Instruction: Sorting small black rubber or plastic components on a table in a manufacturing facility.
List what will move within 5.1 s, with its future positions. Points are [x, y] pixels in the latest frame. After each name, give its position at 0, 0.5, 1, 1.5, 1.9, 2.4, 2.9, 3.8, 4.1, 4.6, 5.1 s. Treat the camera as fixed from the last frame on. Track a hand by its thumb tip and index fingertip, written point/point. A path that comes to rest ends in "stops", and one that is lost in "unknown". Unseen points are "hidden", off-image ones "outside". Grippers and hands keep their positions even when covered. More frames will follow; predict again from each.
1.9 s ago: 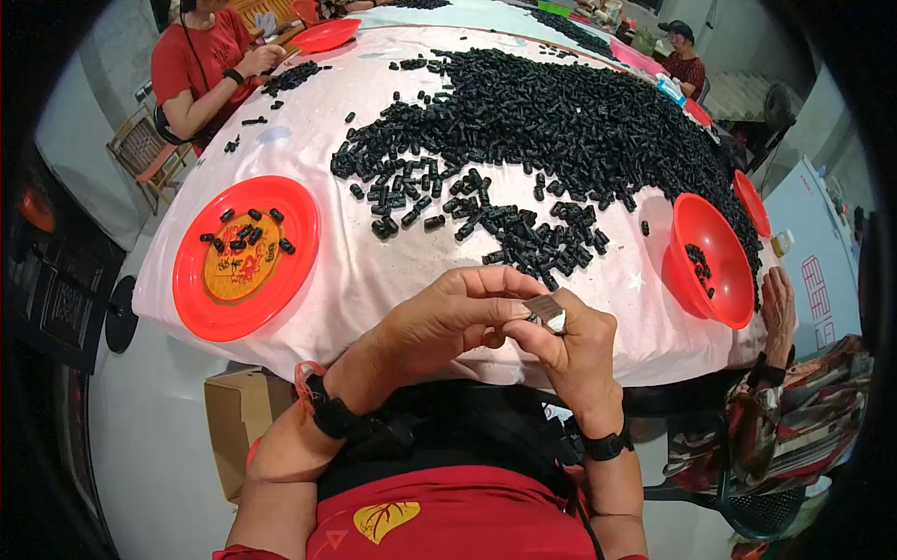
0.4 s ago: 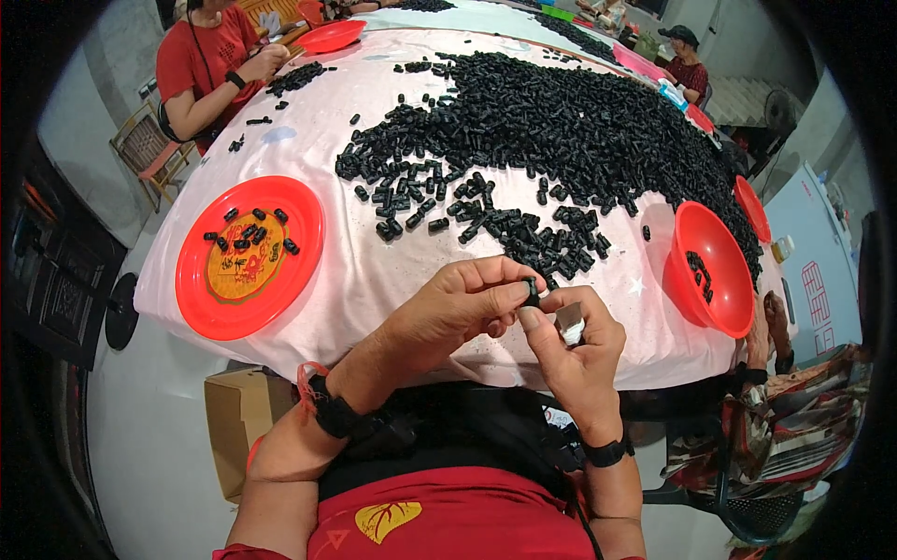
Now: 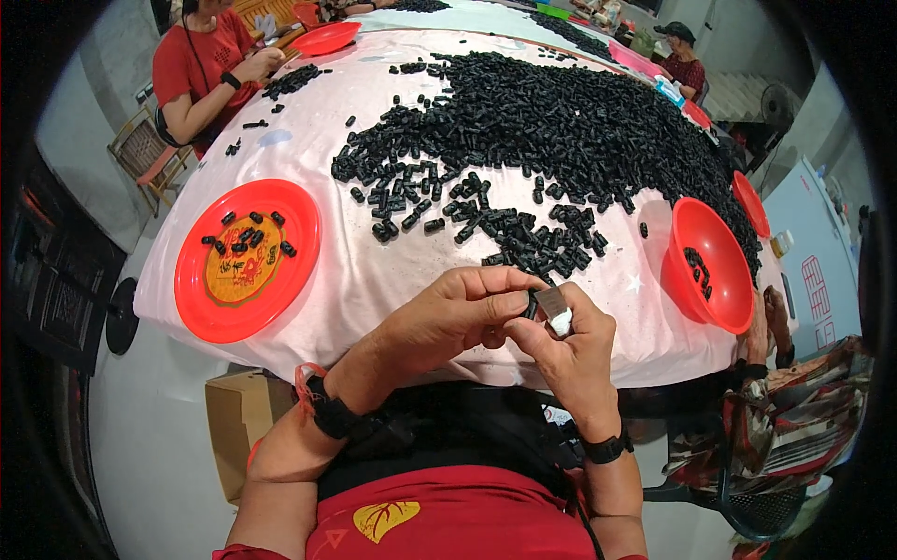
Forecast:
small blade with white taped handle: [555, 309] [550, 310] [552, 311] [549, 314] [549, 315] [544, 317] [551, 315] [547, 316] [563, 322] [583, 316] [587, 313]
right hand: [508, 323]/[534, 306] [504, 326]/[530, 309] [505, 324]/[532, 305] [503, 329]/[532, 315] [502, 330]/[531, 316] [501, 332]/[528, 316] [507, 333]/[534, 319] [506, 327]/[528, 312] [512, 325]/[533, 310] [544, 302]/[541, 287] [550, 297]/[546, 288]

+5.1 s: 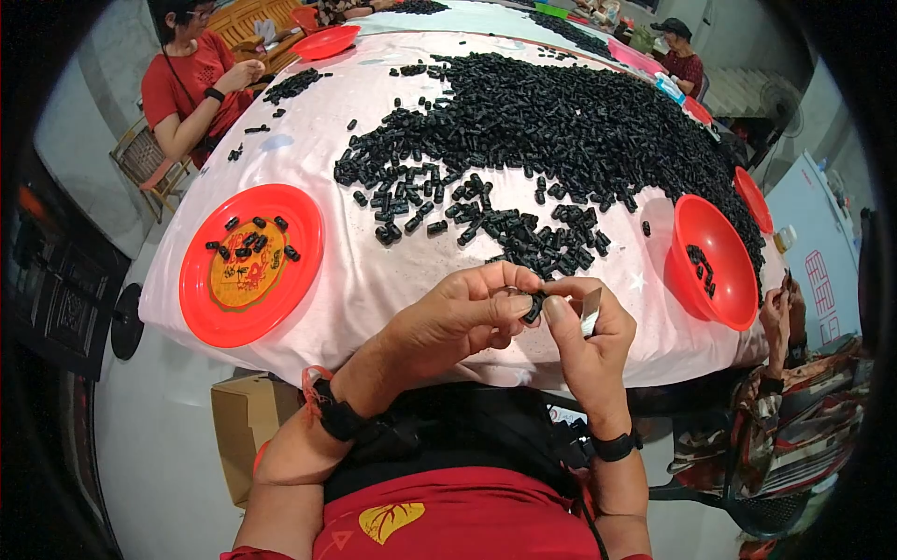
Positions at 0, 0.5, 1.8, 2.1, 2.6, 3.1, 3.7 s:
small blade with white taped handle: [590, 314] [560, 311] [573, 323] [592, 313] [576, 327] [562, 309] [585, 318]
left hand: [525, 302]/[538, 289] [527, 307]/[544, 292] [524, 302]/[541, 293] [525, 292]/[541, 289] [521, 290]/[541, 287] [523, 297]/[544, 292] [516, 274]/[516, 266]
right hand: [552, 298]/[549, 289] [515, 328]/[537, 313] [536, 320]/[542, 297] [551, 302]/[554, 298] [532, 318]/[545, 303] [517, 324]/[541, 308] [540, 307]/[547, 297]

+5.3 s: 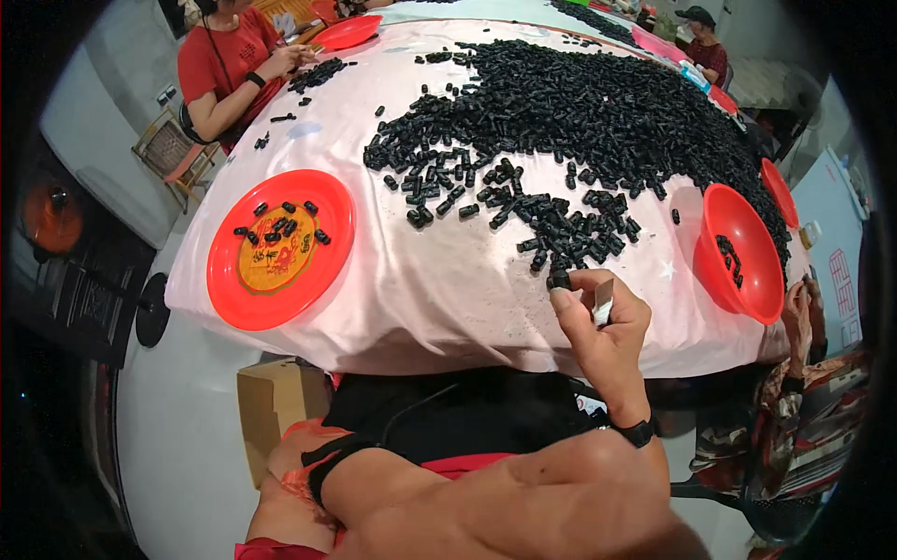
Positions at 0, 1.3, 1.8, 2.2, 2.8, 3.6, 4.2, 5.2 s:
left hand: outside/[597, 523] outside/[608, 559] outside outside outside outside outside unknown

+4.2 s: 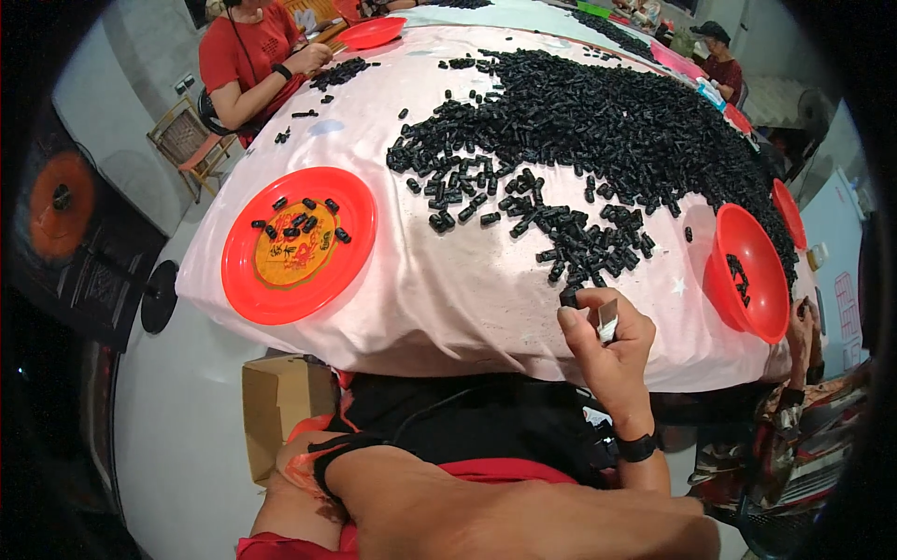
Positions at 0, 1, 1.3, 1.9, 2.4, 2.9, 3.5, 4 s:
right hand: [565, 313]/[570, 304] [570, 311]/[575, 302] [574, 309]/[578, 301] [584, 303]/[589, 298] [573, 310]/[581, 300] [570, 309]/[576, 300] [577, 309]/[582, 304] [570, 309]/[579, 308]

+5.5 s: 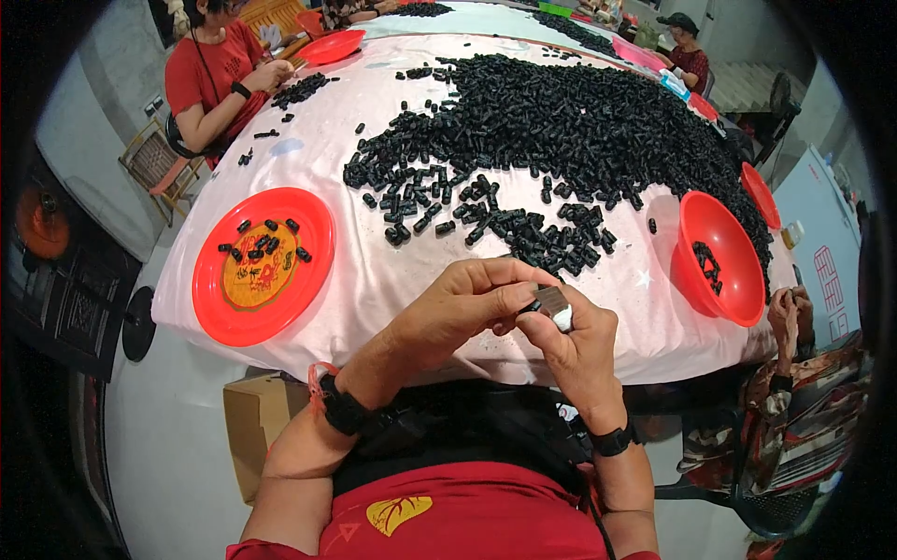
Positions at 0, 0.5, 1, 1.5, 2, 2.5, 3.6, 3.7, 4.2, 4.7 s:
small blade with white taped handle: [556, 307] [555, 307] [556, 309] [556, 310] [556, 312] [584, 317] [572, 307] [568, 306] [562, 308] [559, 309]
right hand: [520, 314]/[532, 302] [519, 315]/[532, 304] [519, 316]/[530, 304] [517, 321]/[527, 292] [514, 324]/[526, 291] [541, 308]/[550, 288] [530, 313]/[550, 306] [526, 317]/[547, 308] [522, 318]/[537, 305] [519, 320]/[538, 308]

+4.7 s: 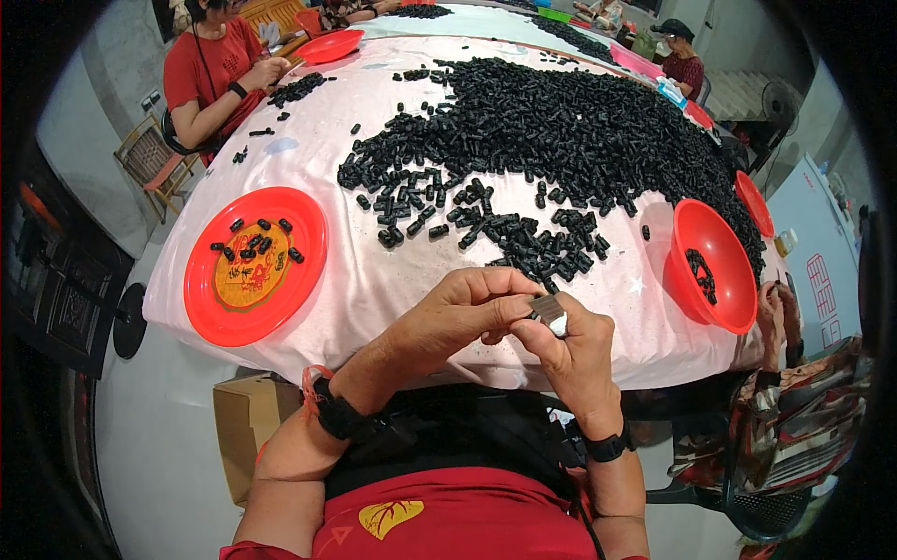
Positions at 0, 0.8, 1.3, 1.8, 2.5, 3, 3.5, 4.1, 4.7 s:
small blade with white taped handle: [552, 315] [549, 316] [547, 315] [572, 319] [564, 311] [553, 310] stops
small black cylindrical component: [533, 315] [531, 316] [529, 316] [524, 312] [523, 293] [527, 307] stops
left hand: [529, 303]/[546, 303] [527, 305]/[544, 305] [528, 302]/[544, 301] [521, 299]/[530, 294] [518, 284]/[536, 283] [523, 296]/[544, 292] [525, 302]/[543, 297] stops
right hand: [512, 325]/[531, 313] [512, 324]/[530, 319] [510, 327]/[531, 316] [535, 311]/[537, 297] [525, 315]/[537, 310] [513, 322]/[533, 308] [508, 324]/[531, 307] [508, 325]/[528, 307] [517, 319]/[528, 304]

